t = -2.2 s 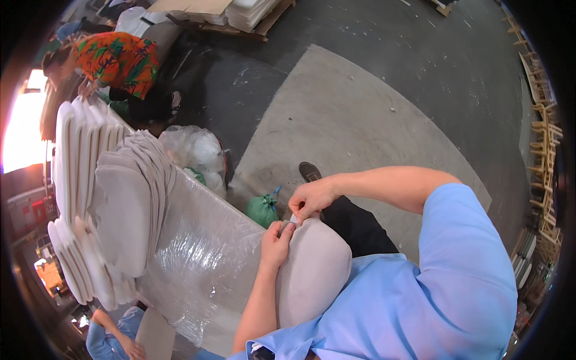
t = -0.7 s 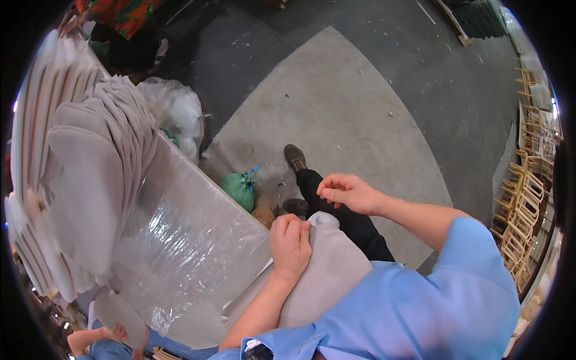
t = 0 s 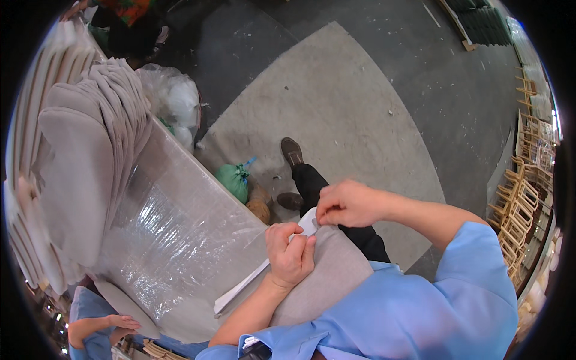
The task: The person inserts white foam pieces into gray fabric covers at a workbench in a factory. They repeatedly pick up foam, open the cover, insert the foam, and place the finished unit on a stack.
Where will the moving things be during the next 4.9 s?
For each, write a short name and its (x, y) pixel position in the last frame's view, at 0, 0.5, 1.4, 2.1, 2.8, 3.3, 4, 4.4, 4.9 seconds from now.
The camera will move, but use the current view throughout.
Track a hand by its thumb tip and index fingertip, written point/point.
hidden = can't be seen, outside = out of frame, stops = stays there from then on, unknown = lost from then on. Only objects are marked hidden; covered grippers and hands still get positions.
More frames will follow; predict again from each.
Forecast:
gray fabric cover with white foam insert: (324, 277) (325, 280) (318, 272) (316, 268) (315, 270) (318, 274) (308, 273) (312, 266) (298, 268)
left hand: (314, 238)/(305, 243) (322, 245)/(313, 248) (309, 212)/(301, 220) (300, 205)/(297, 218) (313, 207)/(315, 207) (315, 225)/(317, 211) (282, 213)/(279, 192) (273, 215)/(262, 189) (285, 245)/(286, 228)
right hand: (323, 218)/(320, 216) (325, 222)/(319, 221) (316, 208)/(325, 211) (301, 216)/(306, 219) (295, 214)/(292, 219) (328, 184)/(301, 191) (293, 201)/(298, 188) (281, 196)/(280, 208) (338, 164)/(304, 166)

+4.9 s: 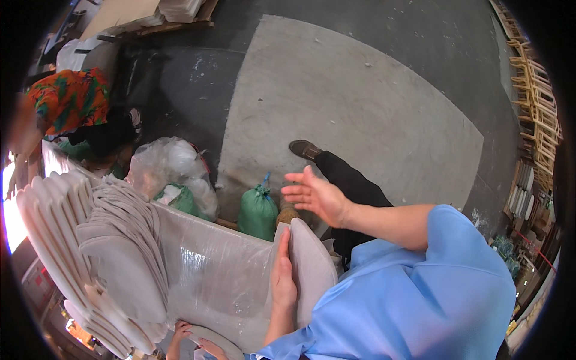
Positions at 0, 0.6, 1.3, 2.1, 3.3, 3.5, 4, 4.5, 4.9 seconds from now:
gray fabric cover with white foam insert: (311, 270) (324, 265) (316, 267) (317, 273) (286, 309) (265, 315) (238, 336) (294, 299) (294, 283)
left hand: (289, 256)/(291, 238) (290, 232)/(295, 217) (277, 232)/(265, 216) (285, 261)/(283, 243) (287, 340)/(278, 322) (280, 329)/(270, 307) (259, 347)/(240, 339) (301, 335)/(284, 329) (302, 324)/(279, 302)
right hand: (307, 165)/(285, 178) (280, 182)/(277, 198) (241, 228)/(237, 205) (104, 263)/(114, 257) (321, 295)/(288, 306) (299, 302)/(264, 304) (296, 338)/(264, 322) (295, 249)/(299, 246) (301, 237)/(297, 239)

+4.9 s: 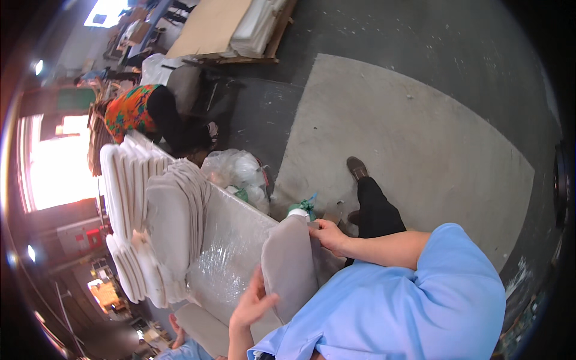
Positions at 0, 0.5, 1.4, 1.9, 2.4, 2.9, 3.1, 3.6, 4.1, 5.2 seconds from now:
gray fabric cover with white foam insert: (291, 265) (287, 263) (297, 261) (311, 257) (330, 256) (344, 256) (339, 257) (351, 260) (360, 257) (328, 250)
left hand: (274, 288)/(265, 263) (307, 211)/(298, 214) (311, 215)/(305, 218) (318, 206)/(317, 210) (323, 208)/(323, 215) (324, 195)/(327, 213) (337, 203)/(333, 218) (336, 208)/(338, 217) (324, 209)/(332, 211) (311, 244)/(314, 235)
right hand: (305, 227)/(304, 230) (309, 222)/(306, 230) (315, 217)/(308, 224) (323, 208)/(318, 214) (325, 208)/(319, 219) (340, 205)/(332, 220) (333, 209)/(327, 219) (338, 215)/(336, 223) (337, 216)/(338, 220) (334, 198)/(326, 207)

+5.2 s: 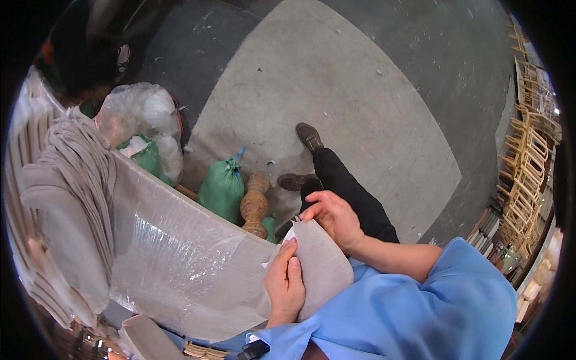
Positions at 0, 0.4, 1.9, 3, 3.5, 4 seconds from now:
gray fabric cover with white foam insert: (320, 268) (322, 269) (301, 268) (278, 281) (275, 272) (275, 276)
left hand: (294, 260)/(295, 245) (287, 260)/(284, 246) (266, 282)/(255, 278) (265, 302)/(264, 301) (264, 293)/(270, 287) (260, 293)/(268, 288)
right hand: (321, 194)/(304, 202) (294, 195)/(283, 221) (259, 227)/(278, 223) (231, 280)/(228, 261) (210, 273)/(220, 264) (209, 270)/(221, 262)

